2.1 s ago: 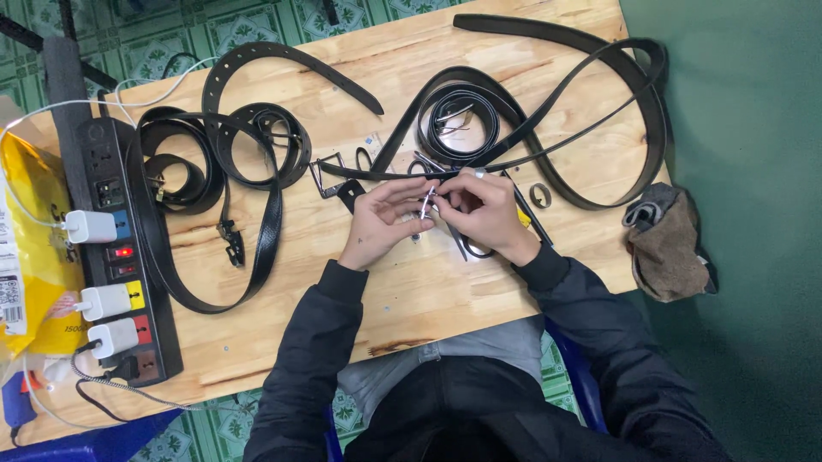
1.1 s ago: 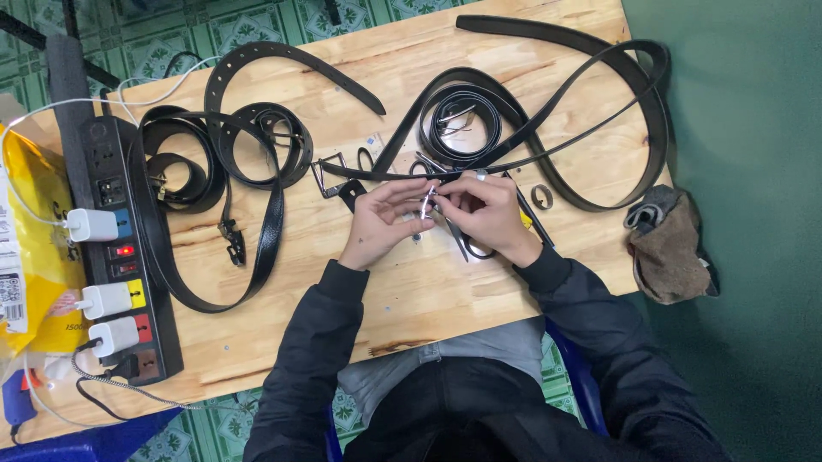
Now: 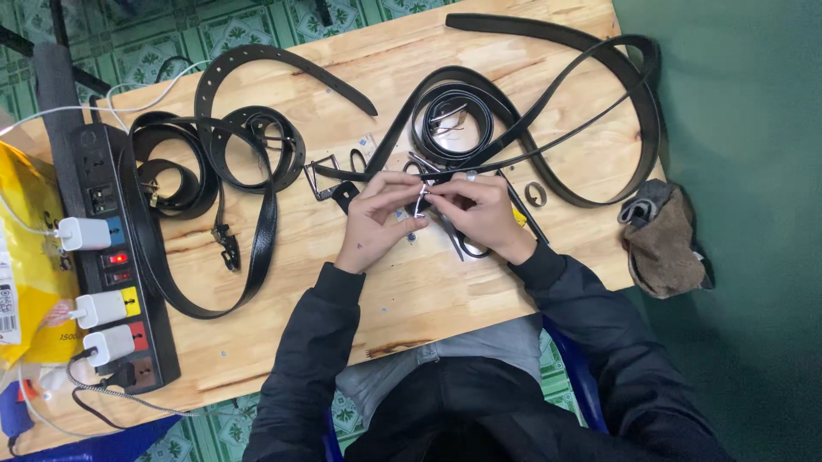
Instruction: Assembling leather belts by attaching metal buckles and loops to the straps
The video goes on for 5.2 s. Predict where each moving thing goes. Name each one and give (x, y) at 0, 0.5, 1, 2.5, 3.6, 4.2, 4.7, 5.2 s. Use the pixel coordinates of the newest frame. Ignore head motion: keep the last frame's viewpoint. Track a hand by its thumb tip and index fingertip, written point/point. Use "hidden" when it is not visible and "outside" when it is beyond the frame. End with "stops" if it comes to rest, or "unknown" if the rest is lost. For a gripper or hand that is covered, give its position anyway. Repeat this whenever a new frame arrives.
left hand: (431, 223)/(422, 183) (430, 220)/(420, 183) (418, 209)/(417, 175) (431, 203)/(421, 193) (436, 207)/(422, 195) (431, 207)/(413, 187) stops

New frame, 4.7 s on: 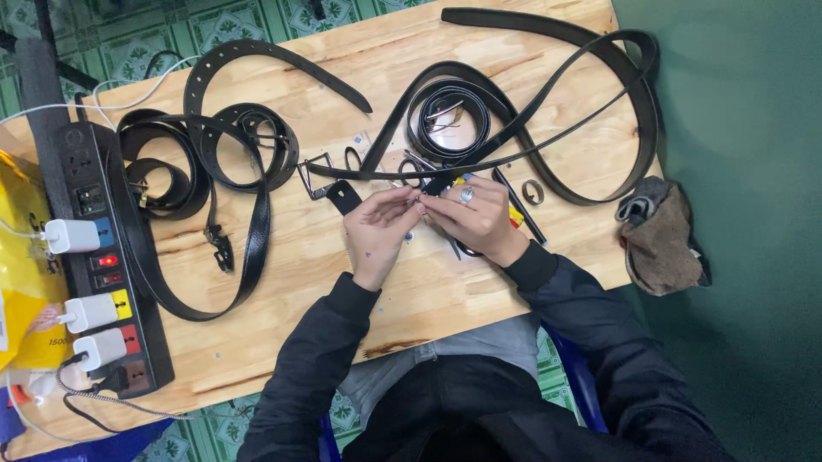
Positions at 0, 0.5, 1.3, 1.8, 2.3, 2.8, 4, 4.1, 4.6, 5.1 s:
small silver metal buckle clamp: (419, 195) (424, 201) (430, 213) (430, 212) (429, 211) (425, 209) (424, 198) stops
left hand: (426, 207)/(409, 185) (423, 207)/(404, 185) (431, 211)/(425, 205) (432, 211)/(423, 206) (430, 210)/(423, 206) (427, 210)/(412, 203) (417, 206)/(395, 186) (419, 207)/(397, 185) stops

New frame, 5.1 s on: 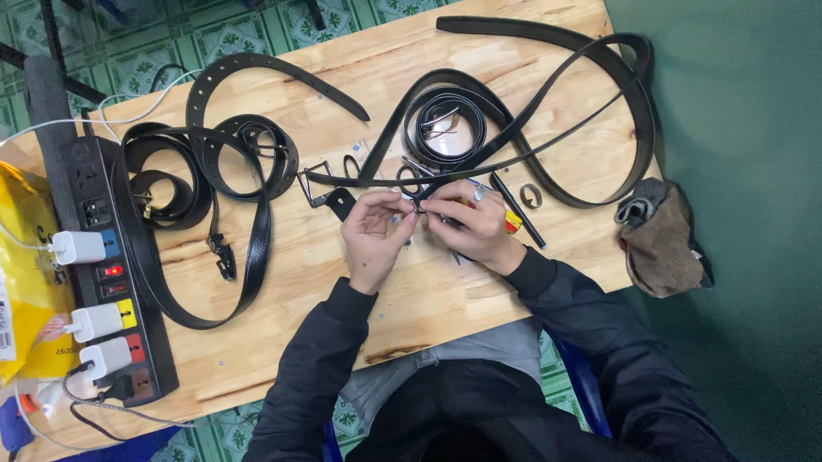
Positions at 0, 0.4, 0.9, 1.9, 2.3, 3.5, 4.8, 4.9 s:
left hand: (418, 214)/(399, 195) (420, 215)/(399, 195) (418, 214)/(399, 195) (417, 208)/(399, 187) (415, 211)/(404, 188) (415, 212)/(406, 188) (402, 197)/(400, 188) (402, 198)/(401, 188)

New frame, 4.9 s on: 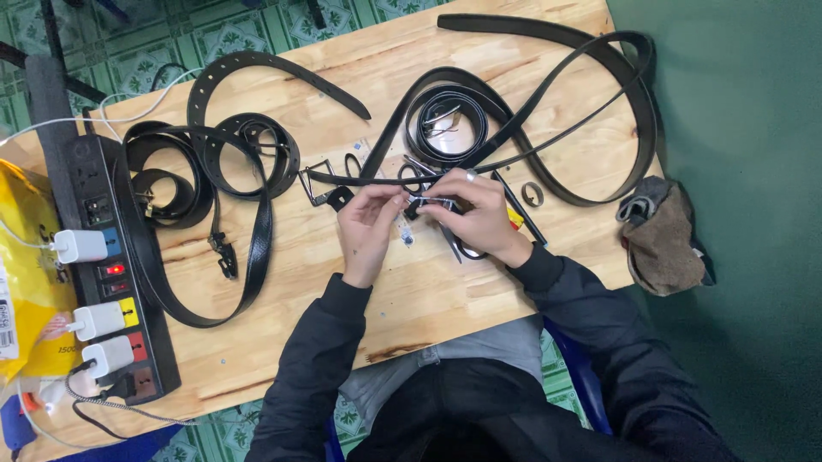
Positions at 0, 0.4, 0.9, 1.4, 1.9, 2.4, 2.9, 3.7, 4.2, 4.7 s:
left hand: (404, 196)/(402, 186) (414, 204)/(410, 194) (422, 208)/(427, 204) (421, 211)/(428, 214) (419, 209)/(426, 211) (420, 209)/(423, 208) (418, 207)/(419, 208) (411, 205)/(411, 202) (404, 200)/(406, 214) (410, 202)/(404, 202)
right hand: (418, 204)/(422, 193) (421, 216)/(423, 204) (422, 217)/(422, 206) (424, 222)/(421, 208) (425, 221)/(420, 208) (424, 214)/(415, 195) (429, 211)/(418, 197) (430, 208)/(420, 194) (426, 220)/(417, 202) (427, 216)/(416, 203)

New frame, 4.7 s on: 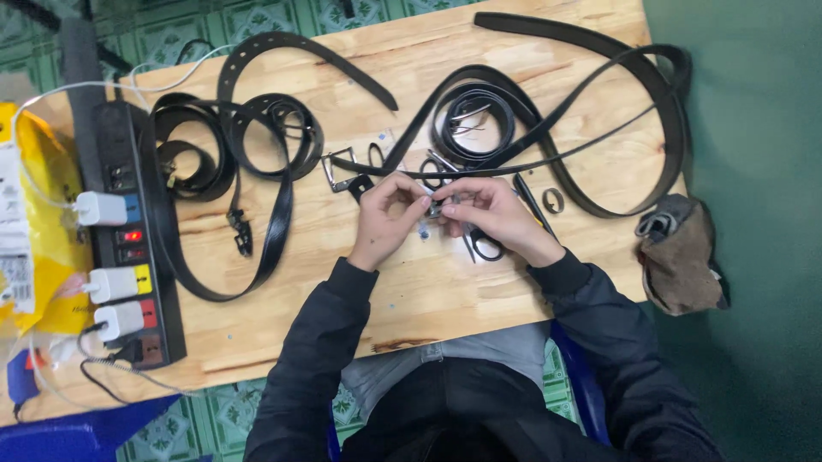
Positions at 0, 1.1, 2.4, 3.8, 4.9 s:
small silver metal buckle clamp: (437, 207) (434, 204) (483, 168) (521, 150) (463, 165)
left hand: (431, 196)/(425, 196) (421, 193)/(417, 185) (426, 198)/(425, 192) (408, 188)/(407, 185) (406, 196)/(412, 190)
right hand: (446, 212)/(436, 198) (437, 216)/(430, 197) (484, 169)/(479, 157) (519, 150)/(521, 148) (467, 172)/(455, 166)

